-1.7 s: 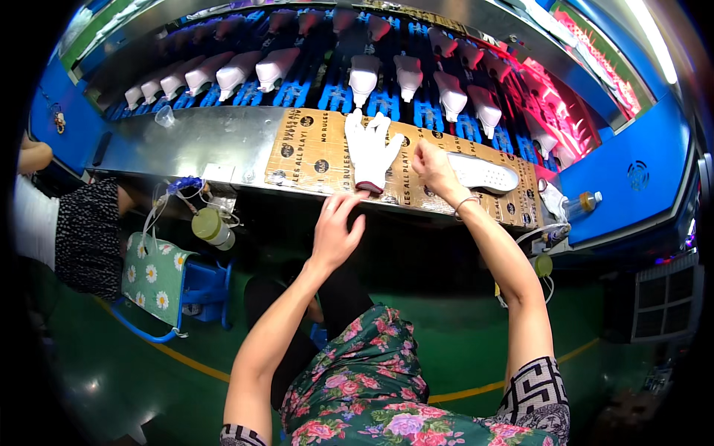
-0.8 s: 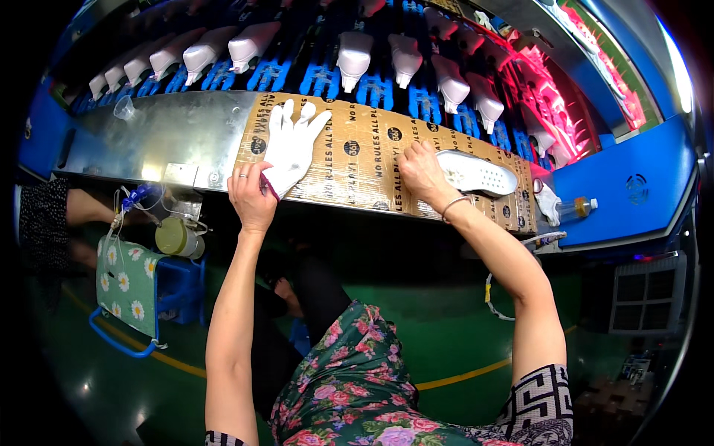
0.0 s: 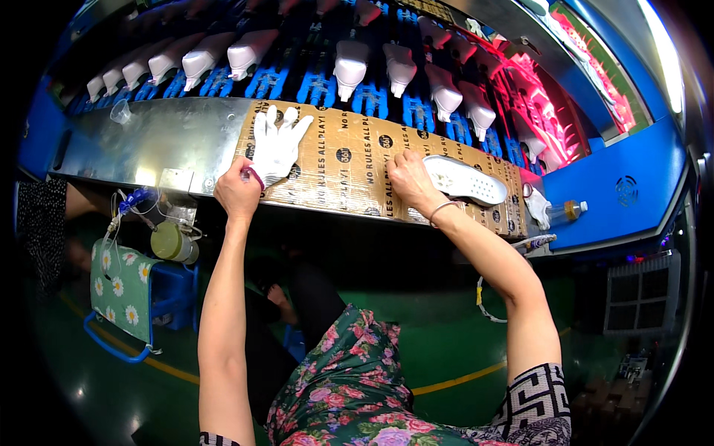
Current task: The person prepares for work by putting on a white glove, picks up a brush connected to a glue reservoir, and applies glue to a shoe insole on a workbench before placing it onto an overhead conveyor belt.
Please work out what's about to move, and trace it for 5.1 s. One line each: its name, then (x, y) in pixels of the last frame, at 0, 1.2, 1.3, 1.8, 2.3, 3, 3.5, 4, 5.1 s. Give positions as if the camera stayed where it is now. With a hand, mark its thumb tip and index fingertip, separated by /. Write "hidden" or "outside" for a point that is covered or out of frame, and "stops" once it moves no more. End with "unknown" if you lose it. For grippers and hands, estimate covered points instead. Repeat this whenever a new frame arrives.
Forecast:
right hand: (396, 173)/(396, 171) (401, 159)/(401, 156) (403, 163)/(404, 162) (398, 169)/(401, 166) (408, 148)/(409, 147) (406, 138)/(402, 136) (403, 150)/(405, 155) stops

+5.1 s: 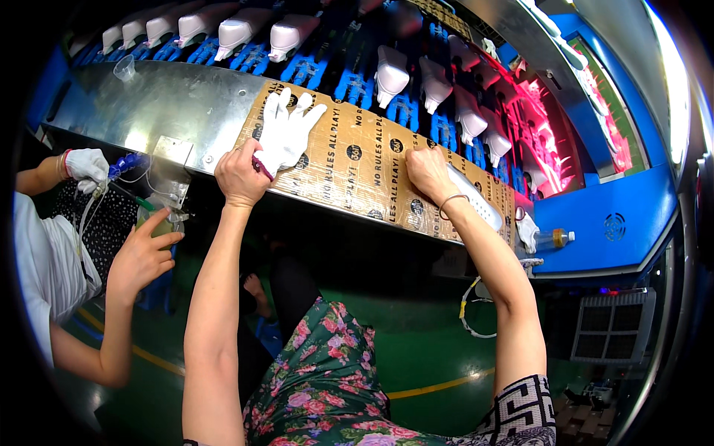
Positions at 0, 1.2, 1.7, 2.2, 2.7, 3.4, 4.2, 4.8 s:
right hand: (412, 160)/(414, 164) (409, 153)/(411, 152) (349, 170)/(352, 167) (347, 172)/(351, 168) (346, 170)/(348, 165) (370, 130)/(371, 129) (350, 126)/(349, 125) (349, 123)/(351, 126)

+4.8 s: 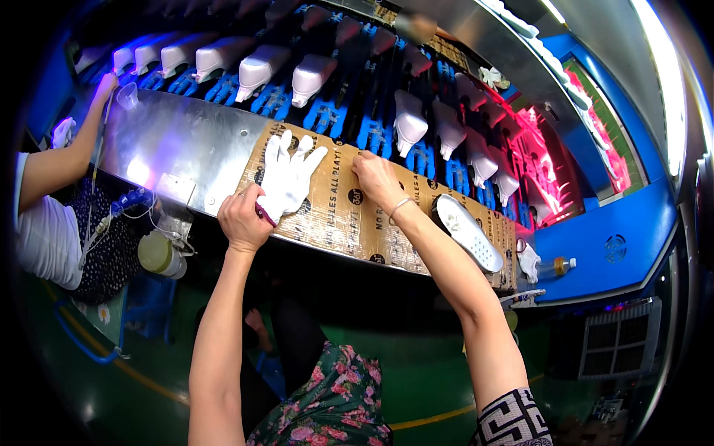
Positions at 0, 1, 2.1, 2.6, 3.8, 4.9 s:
right hand: (358, 168)/(359, 170) (363, 163)/(368, 163) (344, 173)/(343, 170) (340, 169)/(344, 167) (373, 161)/(373, 160) (383, 156)/(382, 160)

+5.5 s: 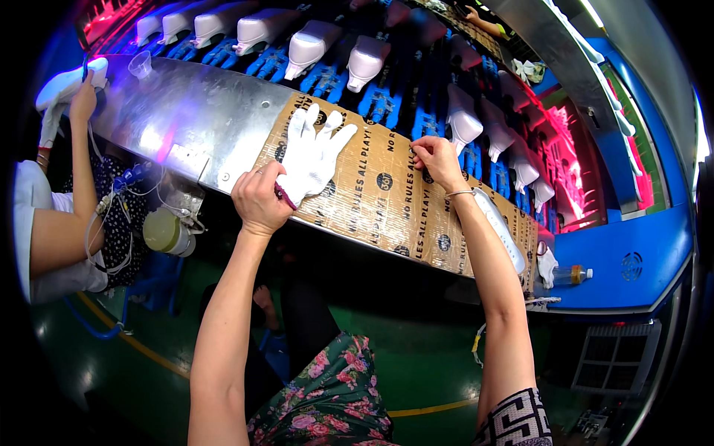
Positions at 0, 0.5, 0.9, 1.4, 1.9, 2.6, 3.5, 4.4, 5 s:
right hand: (418, 147)/(413, 146) (411, 150)/(413, 149) (375, 126)/(370, 125) (387, 122)/(386, 122) (425, 149)/(422, 150) (417, 149)/(417, 146) (430, 150)/(429, 149) (437, 144)/(434, 150) (443, 104)/(443, 96)

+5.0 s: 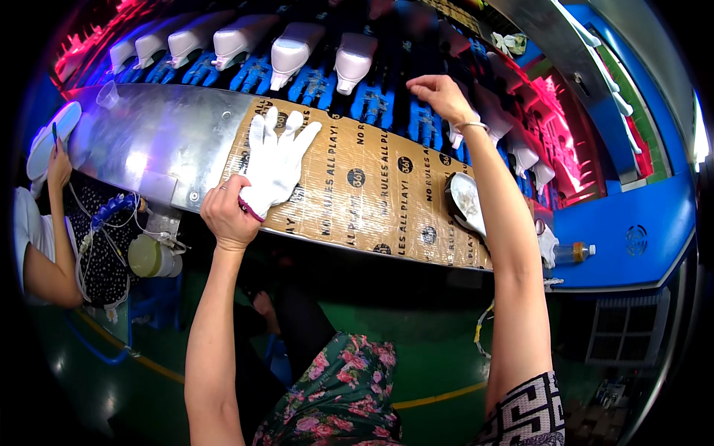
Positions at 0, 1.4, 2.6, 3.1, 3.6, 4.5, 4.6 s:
right hand: (414, 88)/(414, 80) (415, 191)/(414, 185) stops

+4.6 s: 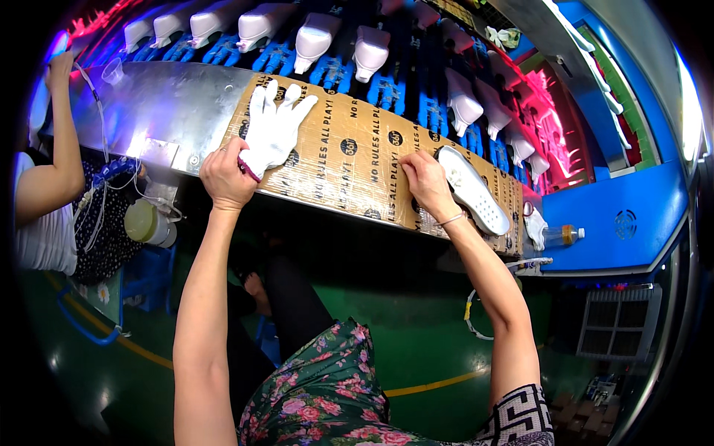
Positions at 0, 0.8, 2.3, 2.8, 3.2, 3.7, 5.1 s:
white glove with maroon cuff: (272, 133) (270, 132) hidden (304, 349) (304, 305) (306, 278) (331, 243)
left hand: (256, 150)/(244, 150) (257, 152)/(243, 152) (321, 324)/(322, 321) (299, 317)/(302, 319) (303, 284)/(305, 288) (333, 291)/(325, 291) (317, 269)/(311, 270)
right hand: (405, 164)/(404, 162) (415, 162)/(419, 162) (305, 358)/(307, 361) (314, 356)/(306, 354) (306, 351)/(303, 345) (319, 308)/(309, 295) (338, 217)/(316, 190)

